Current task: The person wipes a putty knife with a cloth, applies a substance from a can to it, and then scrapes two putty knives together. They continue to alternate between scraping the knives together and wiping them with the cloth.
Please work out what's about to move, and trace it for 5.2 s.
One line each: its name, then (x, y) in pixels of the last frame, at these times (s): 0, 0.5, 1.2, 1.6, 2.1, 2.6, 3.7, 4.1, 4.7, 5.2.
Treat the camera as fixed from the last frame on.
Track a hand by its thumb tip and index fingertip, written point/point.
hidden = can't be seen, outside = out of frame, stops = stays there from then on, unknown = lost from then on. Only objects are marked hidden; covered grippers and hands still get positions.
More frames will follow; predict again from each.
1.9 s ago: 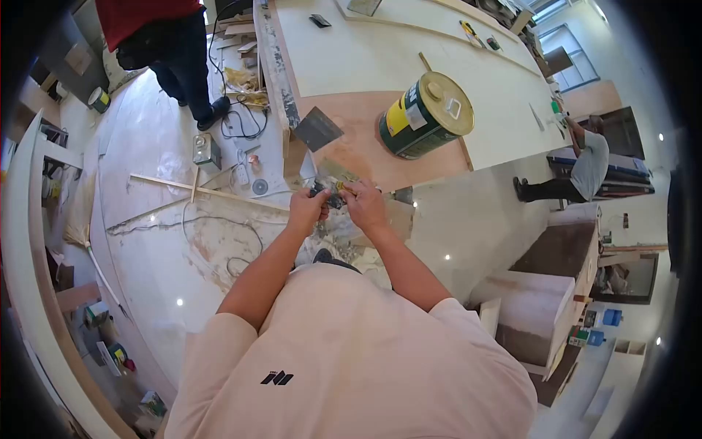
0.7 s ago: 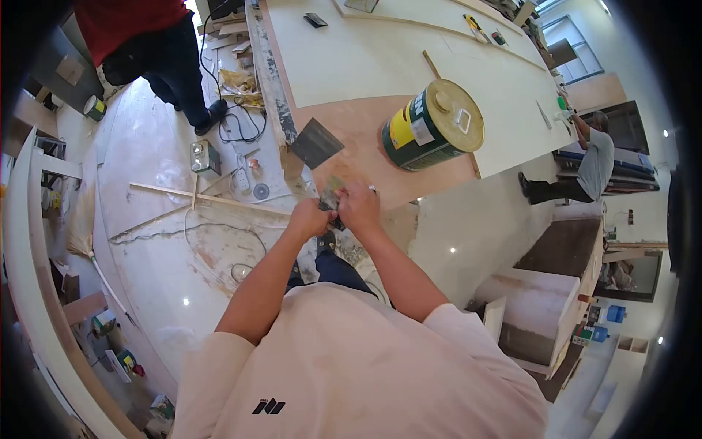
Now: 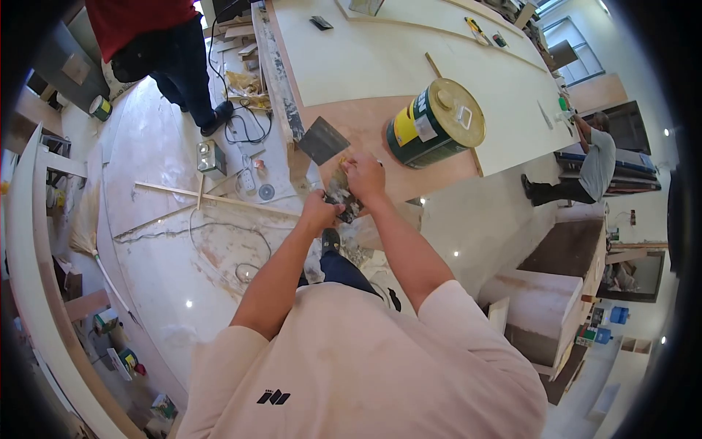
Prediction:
yellow cloth: (344, 165) hidden hidden hidden hidden hidden hidden hidden (347, 166) (342, 180)
right hand: (347, 166)/(351, 167) (339, 187)/(342, 187) (336, 170)/(341, 170) (337, 173)/(342, 171) (340, 189)/(343, 188) (339, 186)/(342, 186) (337, 188)/(344, 188) (336, 182)/(341, 181) (346, 168)/(351, 167) (345, 178)/(349, 178)

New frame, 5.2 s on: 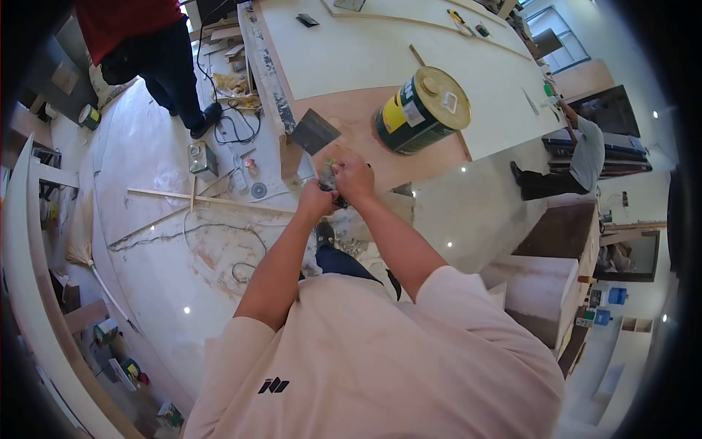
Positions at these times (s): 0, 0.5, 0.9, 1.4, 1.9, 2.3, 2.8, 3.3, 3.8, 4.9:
yellow cloth: (335, 168) (334, 163) (332, 169) (335, 171) (332, 171) (337, 181) (344, 178) (342, 180) hidden (355, 172)
right hand: (337, 166)/(341, 166) (334, 161)/(339, 162) (333, 175)/(337, 174) (336, 178)/(340, 177) (332, 177)/(336, 176) (337, 179)/(342, 179) (344, 177)/(346, 174) (343, 182)/(344, 180) (336, 179)/(342, 177) (352, 173)/(358, 171)

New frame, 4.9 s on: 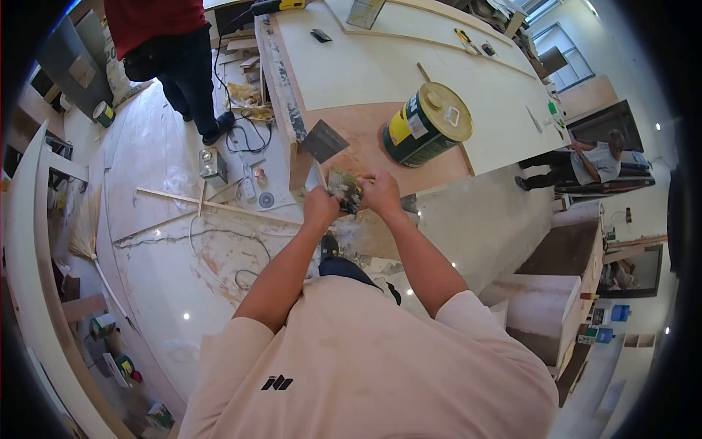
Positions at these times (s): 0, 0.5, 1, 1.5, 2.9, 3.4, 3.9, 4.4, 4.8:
yellow cloth: (361, 180) (337, 178) (336, 180) hidden (337, 183) (340, 186) (341, 198) (340, 196) (347, 186)
left hand: (342, 199)/(326, 197) (343, 209)/(329, 208) (343, 209)/(329, 211) (342, 205)/(329, 206) (341, 209)/(328, 211) (341, 212)/(329, 215) (343, 213)/(332, 216) stops
right hand: (359, 180)/(364, 179) (336, 180)/(340, 179) (337, 184)/(340, 183) (337, 188)/(340, 188) (342, 187)/(346, 186) (342, 191)/(345, 189) (342, 197)/(346, 197) (339, 193)/(344, 192) (350, 191)/(354, 190)

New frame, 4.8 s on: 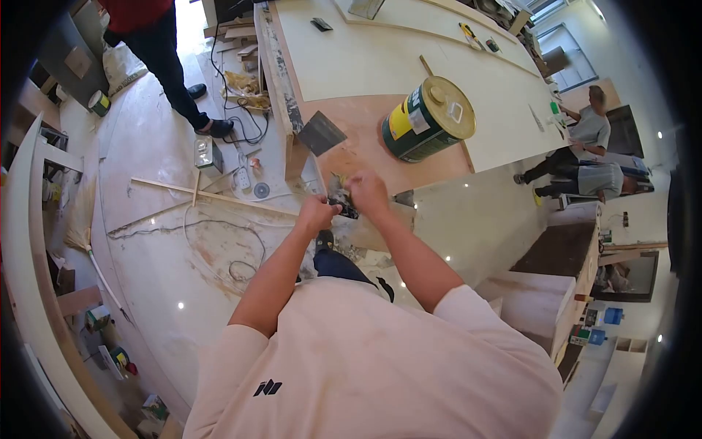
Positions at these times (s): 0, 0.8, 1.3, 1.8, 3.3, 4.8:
yellow cloth: (343, 181) (344, 174) (344, 152) (340, 171) (381, 191) (370, 182)
left hand: (339, 207)/(331, 212) (343, 207)/(336, 210) (343, 207)/(336, 211) (340, 205)/(333, 210) (341, 204)/(336, 212) (327, 200)/(315, 206)
right hand: (347, 186)/(351, 185) (342, 175)/(348, 175) (342, 153)/(347, 155) (338, 169)/(344, 169) (379, 166)/(376, 160) (368, 161)/(364, 156)

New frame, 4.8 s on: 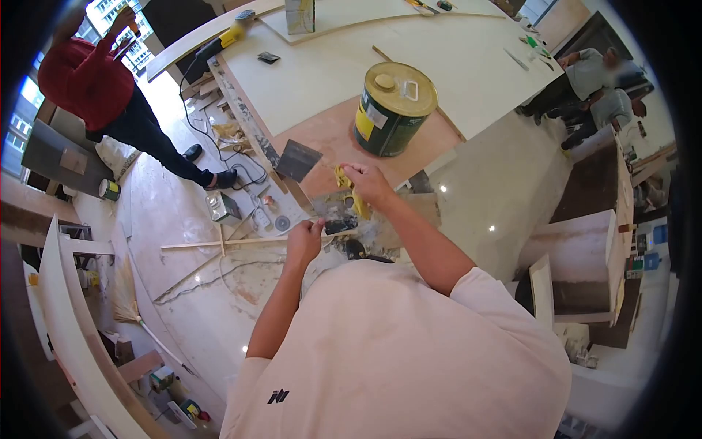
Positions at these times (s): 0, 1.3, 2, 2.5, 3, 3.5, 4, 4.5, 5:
stained putty knife with black handle: (335, 213) (344, 206) (345, 205) (345, 202) (350, 208) (348, 202) (352, 210) stops
yellow cloth: (352, 191) (291, 260) (336, 208) (338, 225) (341, 224) (341, 235) (340, 222) stops
left hand: (320, 221)/(313, 228) (285, 244)/(284, 236) (340, 212)/(337, 206) (341, 213)/(338, 203) (344, 191)/(344, 190) (349, 201)/(349, 202) (355, 192)/(355, 192) (350, 187)/(346, 187) (351, 183)/(348, 185)
right hand: (342, 172)/(340, 168) (304, 216)/(313, 212) (350, 209)/(354, 220) (349, 210)/(350, 219) stops

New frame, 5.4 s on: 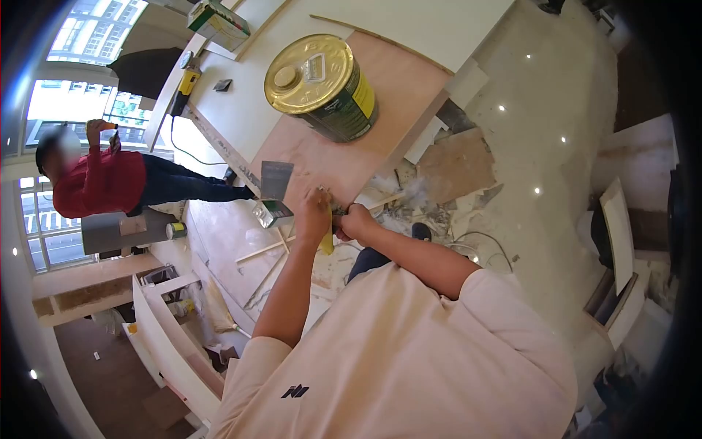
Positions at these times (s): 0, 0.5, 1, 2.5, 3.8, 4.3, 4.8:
yellow cloth: (328, 235) (324, 248) (322, 245) (313, 215) (322, 242) (320, 231) (315, 241)
left hand: (326, 196)/(322, 198) (320, 208)/(318, 209) (320, 206)/(315, 208) (304, 176)/(299, 179) (321, 204)/(317, 207) (327, 190)/(322, 192) (317, 199)/(311, 201)

